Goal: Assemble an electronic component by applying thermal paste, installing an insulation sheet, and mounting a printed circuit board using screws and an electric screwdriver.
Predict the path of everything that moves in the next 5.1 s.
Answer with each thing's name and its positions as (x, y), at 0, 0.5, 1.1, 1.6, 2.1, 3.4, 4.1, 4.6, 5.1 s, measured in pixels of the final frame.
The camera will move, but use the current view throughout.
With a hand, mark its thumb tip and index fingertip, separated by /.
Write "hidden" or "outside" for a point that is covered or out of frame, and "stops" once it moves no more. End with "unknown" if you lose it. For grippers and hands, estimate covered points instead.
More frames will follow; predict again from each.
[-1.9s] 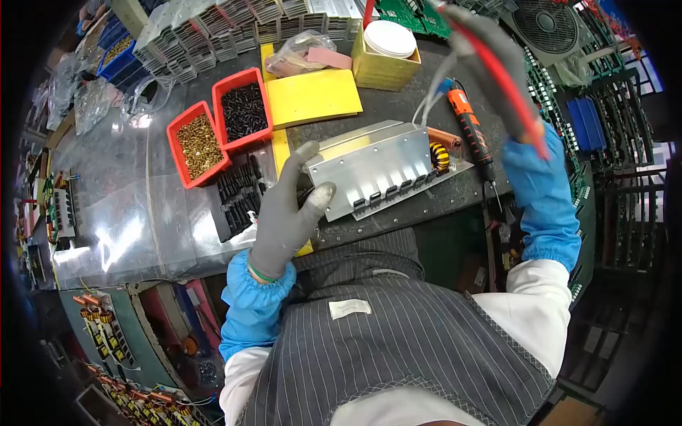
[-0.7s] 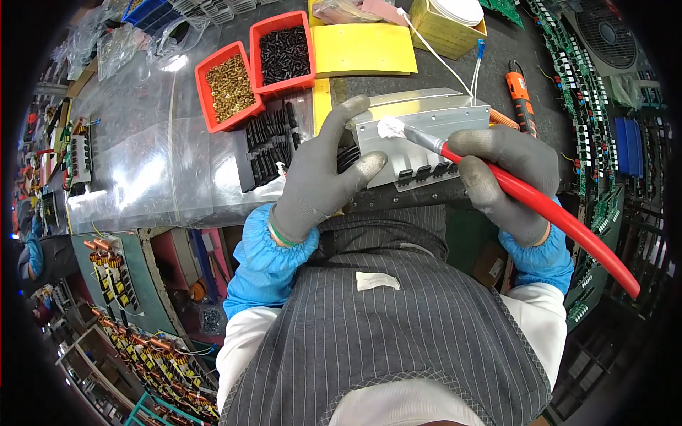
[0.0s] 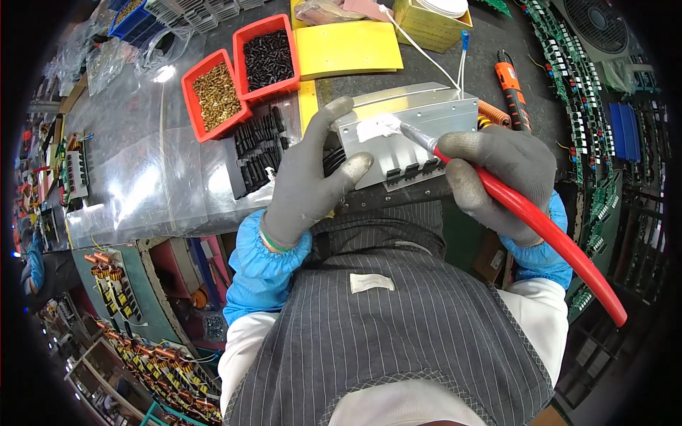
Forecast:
red-handled brush: (503, 193) (548, 182) (590, 157) (497, 157) (502, 134) (492, 4) (482, 51) (550, 57) (501, 91)
circuit board with aluminum heat sinks: (407, 138) (412, 141) (418, 144) (414, 168) (426, 134) (420, 140) (419, 138) (422, 144) (422, 151)
right hand: (457, 165)/(448, 147) (507, 148)/(500, 132) (591, 147)/(580, 120) (474, 135)/(469, 103) (507, 107)/(487, 85) outside (465, 25)/(456, 10) (515, 26)/(505, 1) (475, 84)/(461, 118)

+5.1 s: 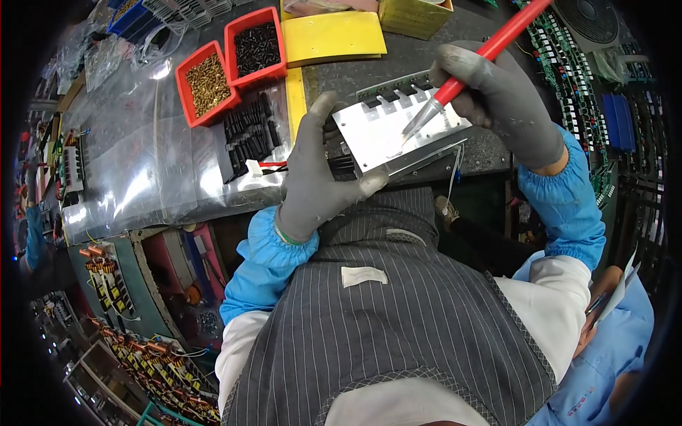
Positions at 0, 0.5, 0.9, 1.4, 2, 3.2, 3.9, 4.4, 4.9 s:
red-handled brush: (476, 61) (461, 63) (442, 66) (450, 68) (511, 61) outside outside stops
right hand: (446, 50)/(438, 88) (408, 73)/(417, 92) (393, 105)/(399, 102) (409, 100)/(426, 107) (472, 93)/(475, 90) outside (371, 3)/outside outside outside

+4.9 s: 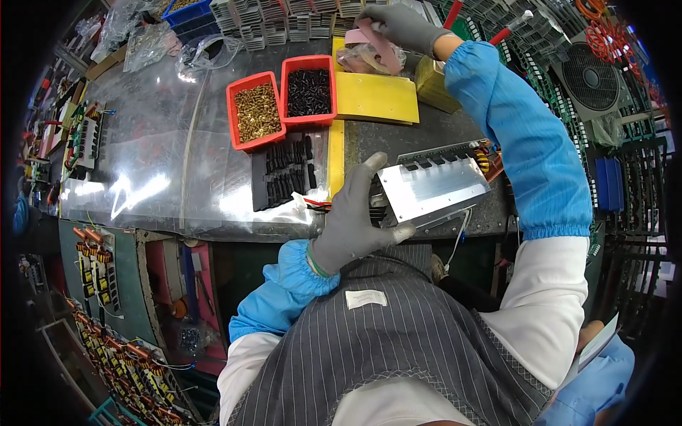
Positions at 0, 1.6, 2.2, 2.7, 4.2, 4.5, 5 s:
circuit board with aluminum heat sinks: (436, 187) (410, 194) (428, 191) (421, 188) stops
pink insulation strip: (379, 45) (414, 217) (448, 200) (434, 202) (432, 201) (433, 200) (438, 194)
left hand: (408, 230)/(381, 157) (409, 232)/(403, 206) (402, 231)/(401, 212) (400, 231)/(395, 211) (403, 230)/(394, 195) (403, 227)/(393, 190) (398, 227)/(372, 160)
right hand: (368, 23)/(356, 12) (412, 204)/(407, 175) (473, 185)/(461, 148) (464, 184)/(459, 150) (446, 227)/(452, 188) (429, 237)/(438, 194) (471, 212)/(494, 168)

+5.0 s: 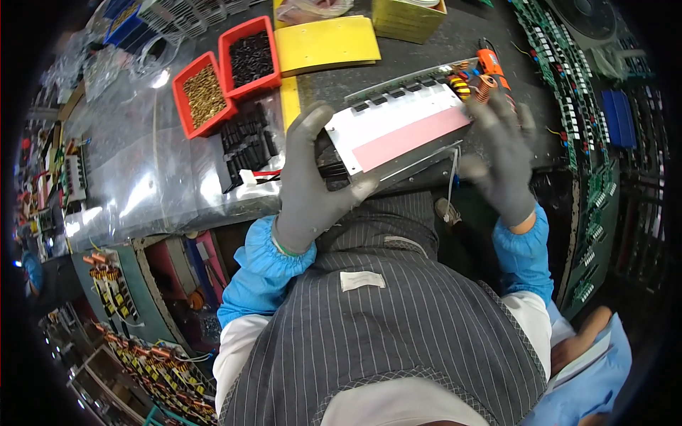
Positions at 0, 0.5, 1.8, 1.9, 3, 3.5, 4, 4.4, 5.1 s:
circuit board with aluminum heat sinks: (401, 128) (385, 114) (379, 109) stops
pink insulation strip: hidden hidden hidden hidden (416, 166) (388, 165) (382, 138) (380, 133) (377, 132)
left hand: (371, 182)/(324, 112) (332, 114)/(298, 76) (328, 96)/(312, 54) (327, 94)/(308, 48) (385, 178)/(391, 157) (357, 175)/(355, 163) (342, 153)/(330, 154) (341, 148)/(328, 151) (333, 151)/(304, 141)
right hand: (457, 153)/(478, 97) (463, 84)/(466, 78) (359, 12)/outside outside (449, 163)/(440, 152) (426, 162)/(430, 156) (419, 136)/(431, 135) (416, 127)/(439, 118) (418, 128)/(443, 115)

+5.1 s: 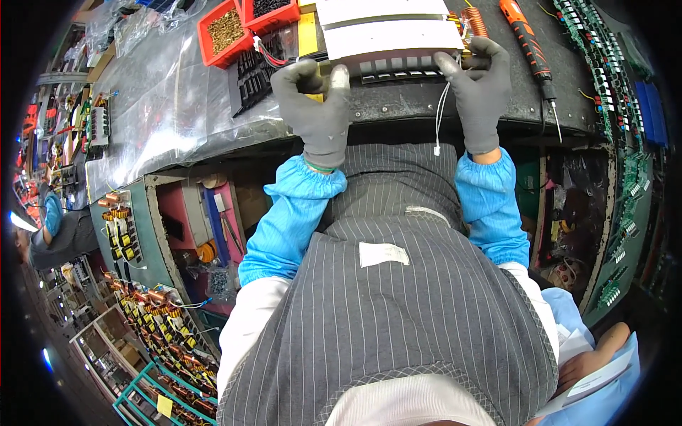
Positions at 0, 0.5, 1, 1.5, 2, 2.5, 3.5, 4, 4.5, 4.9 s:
circuit board with aluminum heat sinks: (390, 30) (390, 22) (390, 12) (389, 11) (392, 31) stops
pink insulation strip: (392, 55) (393, 23) (390, 4) (387, 6) (397, 63) (397, 63) hidden hidden hidden hidden
yellow insulation sheet: outside outside outside outside outside outside outside (394, 12) (392, 23) (393, 25)
left hand: (346, 71)/(316, 61) (353, 39)/(320, 17) (344, 11)/(321, 4) (340, 16)/(317, 6) (359, 79)/(325, 47) (346, 76)/(326, 48) (359, 86)/(337, 52) (314, 78)/(298, 54) (345, 50)/(344, 29) (351, 55)/(344, 35)
right hand: (437, 56)/(465, 50) (441, 28)/(459, 11) (436, 5)/outside (432, 8)/(452, 1) (456, 61)/(470, 42) (386, 86)/(380, 75) (387, 8)/outside (443, 63)/outside (459, 40)/(454, 17) (463, 39)/(453, 21)

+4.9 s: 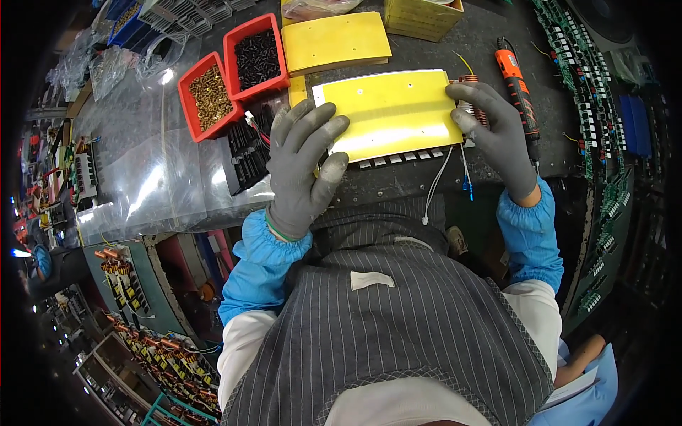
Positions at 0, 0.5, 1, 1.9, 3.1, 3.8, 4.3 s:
handful of black screws: hidden hidden hidden (245, 58) (364, 63) (342, 80) (361, 77)
small black screw: hidden hidden hidden hidden (404, 63) (407, 80) (407, 86)
left hand: (350, 156)/(340, 121) (331, 140)/(319, 106) (278, 58)/(278, 45) (223, 51)/(244, 47) (350, 56)/(369, 46) (324, 70)/(347, 63) (345, 69)/(366, 61)
right hand: (458, 116)/(449, 92) (468, 110)/(460, 85) (477, 115)/(469, 91) (474, 97)/(463, 74) (413, 67)/(404, 52) (417, 79)/(411, 71) (373, 85)/(371, 70)

